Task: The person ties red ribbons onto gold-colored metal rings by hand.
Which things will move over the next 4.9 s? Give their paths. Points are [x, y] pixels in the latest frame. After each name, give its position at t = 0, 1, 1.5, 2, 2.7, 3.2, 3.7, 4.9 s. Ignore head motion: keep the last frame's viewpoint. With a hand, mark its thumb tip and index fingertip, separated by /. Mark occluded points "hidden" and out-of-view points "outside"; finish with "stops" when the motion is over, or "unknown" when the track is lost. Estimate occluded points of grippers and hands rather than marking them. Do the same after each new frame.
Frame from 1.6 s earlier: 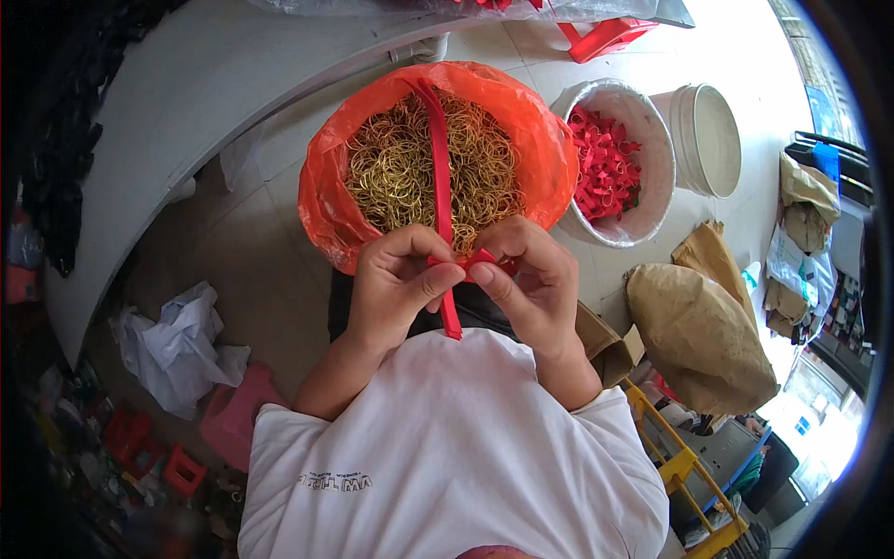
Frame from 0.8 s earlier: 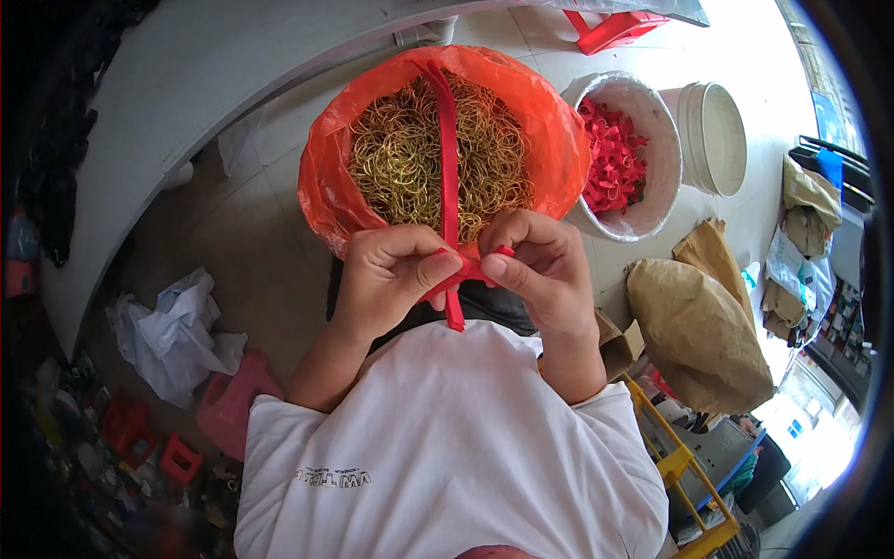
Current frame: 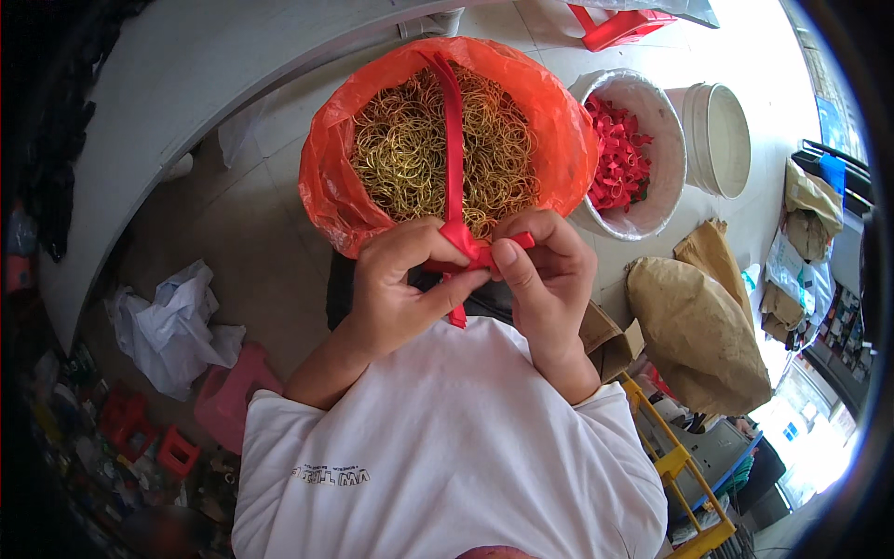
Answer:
red satin ribbon: [481, 253] [456, 260] [473, 272] [474, 263] [661, 217] hidden hidden hidden
red satin ribbon: hidden hidden hidden hidden hidden hidden [447, 239] [438, 263]
left hand: [476, 266]/[467, 259] [470, 267]/[467, 252] [477, 280]/[465, 275] [473, 270]/[471, 269] [451, 228]/[456, 208] [423, 232]/[427, 228] [466, 283]/[465, 268] [407, 224]/[409, 220]
right hand: [504, 242]/[502, 240] [476, 273]/[476, 276] [488, 269]/[495, 266] [491, 264]/[495, 263] [642, 207]/[643, 211] [464, 317]/[478, 308] [487, 316]/[486, 315] [464, 210]/[460, 210]

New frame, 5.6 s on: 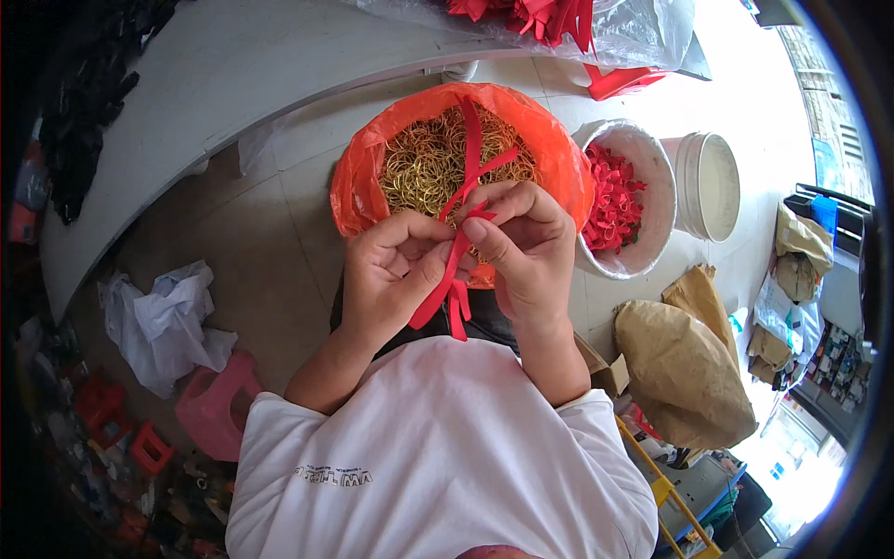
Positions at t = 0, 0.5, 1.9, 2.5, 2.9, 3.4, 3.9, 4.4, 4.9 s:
red satin ribbon: [450, 266] [465, 237] [468, 293] [473, 297] [454, 284] [458, 292] [489, 225] [473, 222] [465, 194]
gold metal ring: hidden hidden hidden hidden hidden hidden [518, 219] [526, 202] [509, 246]
left hand: [449, 242]/[458, 231] [439, 254]/[456, 214] [459, 300]/[465, 282] [470, 296]/[470, 280] [455, 296]/[458, 276] [466, 295]/[455, 281] [494, 237]/[500, 221] [478, 223]/[481, 208] [473, 211]/[477, 191]
right hand: [470, 230]/[487, 227] [513, 211]/[539, 199] [484, 298]/[478, 281] [487, 267]/[488, 255] [484, 276]/[479, 269] [527, 198]/[528, 190] [522, 222]/[526, 220] [533, 207]/[534, 198] [520, 246]/[516, 247]

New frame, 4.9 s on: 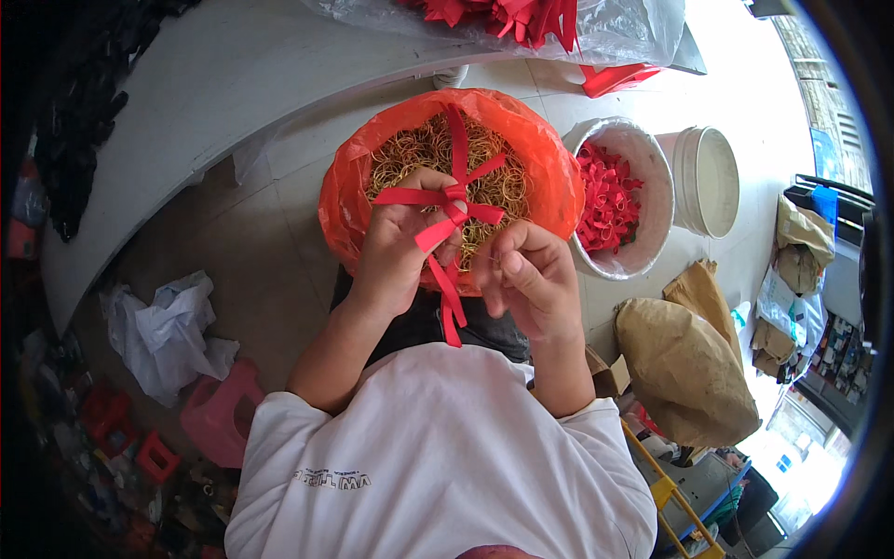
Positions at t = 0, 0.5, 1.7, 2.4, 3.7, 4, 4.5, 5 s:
red satin ribbon: [447, 204] [476, 289] [466, 284] [464, 275] [479, 277] [477, 276] [471, 284] [479, 301]
gold metal ring: [493, 256] [490, 268] [482, 273] [482, 270] hidden hidden hidden hidden
left hand: [456, 222]/[459, 201] [477, 285]/[489, 267] [463, 297]/[471, 266] [459, 276]/[459, 264] [474, 293]/[474, 269] [468, 290]/[472, 266] [468, 290]/[462, 289] [460, 300]/[447, 310]
right hand: [504, 256]/[501, 257] [495, 247]/[494, 252] [479, 287]/[491, 280] [482, 279]/[495, 270] [491, 274]/[509, 268] [487, 269]/[500, 266] [486, 267]/[495, 268] [503, 288]/[504, 292]

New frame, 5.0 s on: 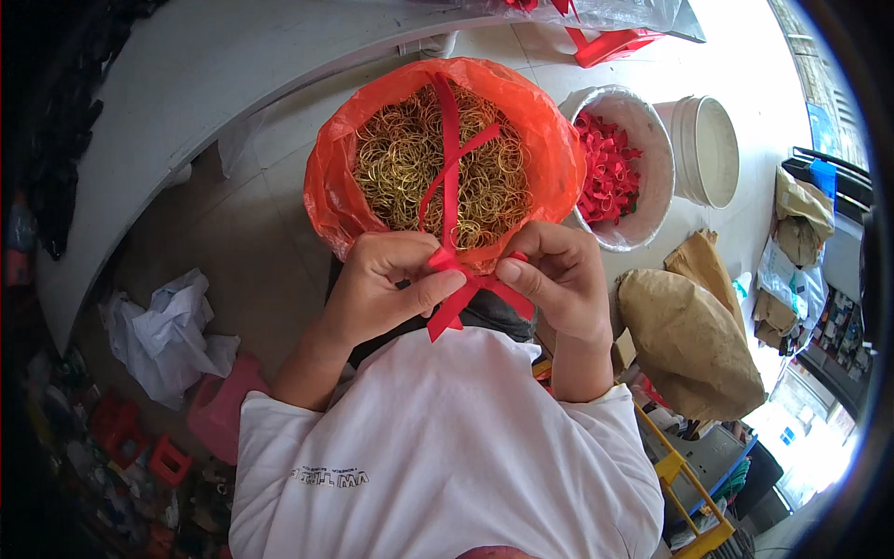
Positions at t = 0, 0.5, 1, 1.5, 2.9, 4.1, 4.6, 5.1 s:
red satin ribbon: [476, 281] [458, 268] [489, 281] hidden hidden hidden hidden hidden
red satin ribbon: [454, 158] [454, 158] [454, 158] [503, 199] [491, 219] [488, 217] [499, 210] [467, 261]
left hand: [456, 281]/[443, 292] [467, 275]/[467, 258] [488, 299]/[481, 277] [465, 206]/[459, 196] [467, 236]/[487, 231] [476, 247]/[479, 193] [450, 231]/[451, 187] [463, 272]/[467, 252]
right hand: [501, 266]/[503, 271] [481, 284]/[481, 284] [525, 267]/[527, 267] [563, 225]/[576, 173] [506, 202]/[523, 204] [515, 219]/[552, 207] [492, 246]/[496, 220] [484, 272]/[482, 258]

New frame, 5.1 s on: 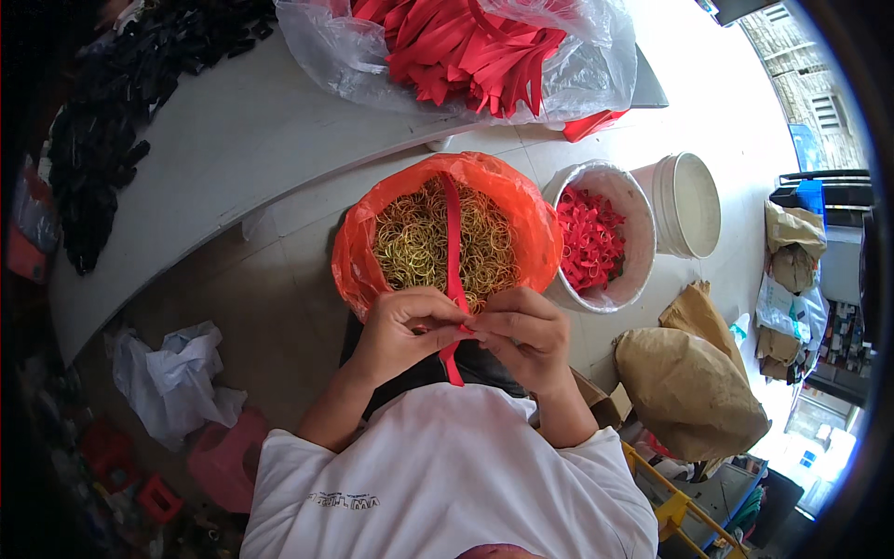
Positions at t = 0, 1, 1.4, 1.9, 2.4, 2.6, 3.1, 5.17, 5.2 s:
red satin ribbon: [465, 321] [475, 334] [452, 340] [447, 342] [459, 308] [464, 325] [450, 304] [474, 313] [474, 312]
gold metal ring: hidden hidden hidden hidden [475, 288] [481, 312] [476, 307] [499, 302] [498, 302]
left hand: [462, 331]/[465, 315] [470, 342]/[478, 332] [459, 349]/[461, 330] [450, 341]/[449, 334] [467, 317]/[468, 307] [468, 331]/[469, 321] [448, 301]/[459, 290] [459, 325]/[453, 308] [464, 320]/[458, 301]
right hand: [479, 331]/[477, 318] [485, 311]/[486, 305] [479, 336]/[481, 325] [487, 260]/[488, 246] [490, 289]/[491, 283] [490, 295]/[488, 285] [491, 305]/[489, 303] [491, 316]/[498, 309] [493, 313]/[499, 306]

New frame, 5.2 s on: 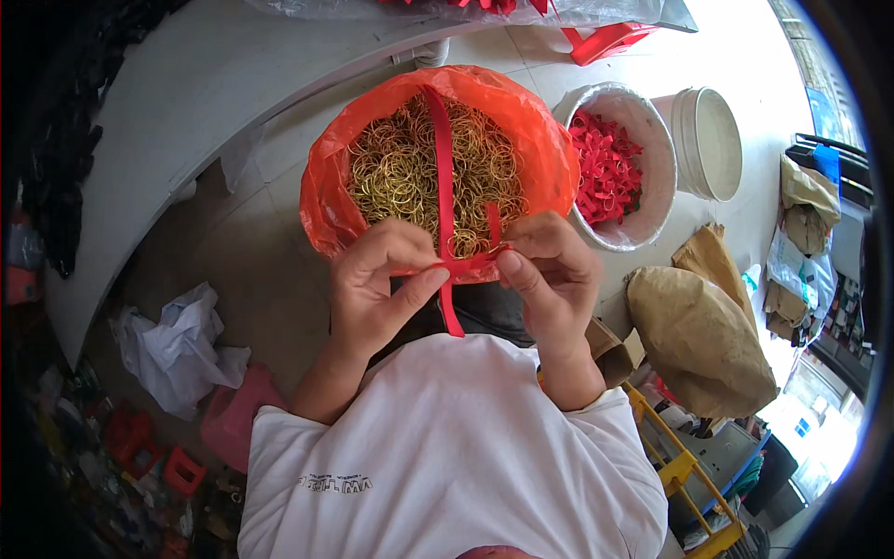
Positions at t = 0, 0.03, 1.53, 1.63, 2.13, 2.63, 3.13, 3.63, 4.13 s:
red satin ribbon: [468, 264] [467, 263] [463, 275] [472, 267] [464, 292] [474, 280] [459, 262] [482, 275] [476, 275]
left hand: [450, 280]/[441, 258] [455, 273]/[447, 250] [459, 272]/[457, 258] [464, 274]/[458, 263] [454, 293]/[442, 301] [463, 283]/[455, 285] [467, 270]/[464, 261] [476, 293]/[476, 290] [470, 271]/[471, 295]
right hand: [489, 267]/[498, 259] [492, 264]/[499, 255] [488, 258]/[487, 265] [490, 253]/[491, 259] [485, 287]/[498, 281] [491, 267]/[499, 272] [475, 287]/[477, 283] [521, 252]/[523, 255] [491, 270]/[497, 265]

